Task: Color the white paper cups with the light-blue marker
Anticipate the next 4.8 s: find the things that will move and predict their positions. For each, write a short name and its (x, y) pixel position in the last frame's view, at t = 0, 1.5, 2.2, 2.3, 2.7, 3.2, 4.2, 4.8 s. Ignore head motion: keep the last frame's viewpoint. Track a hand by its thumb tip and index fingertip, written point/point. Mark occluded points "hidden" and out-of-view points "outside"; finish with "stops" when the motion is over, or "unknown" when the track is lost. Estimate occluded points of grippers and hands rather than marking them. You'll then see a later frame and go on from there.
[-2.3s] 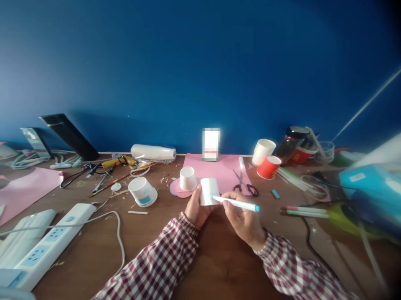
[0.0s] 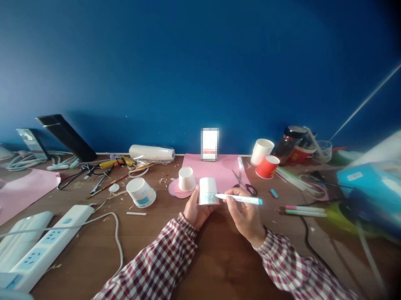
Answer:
right hand: (227, 196)/(225, 198) (225, 202)/(223, 205) (224, 203)/(222, 207) (224, 202)/(223, 207) (226, 200)/(224, 205) (228, 196)/(226, 202) (227, 198)/(226, 205) (230, 196)/(228, 202)

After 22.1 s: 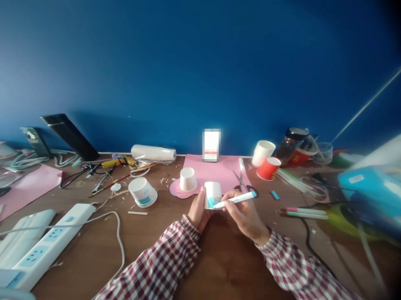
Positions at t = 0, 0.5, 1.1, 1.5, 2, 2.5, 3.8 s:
right hand: (224, 200)/(222, 204) (226, 198)/(224, 203) (225, 196)/(224, 200) (229, 192)/(226, 194) (229, 193)/(226, 194) (228, 193)/(225, 195) (230, 193)/(229, 192)

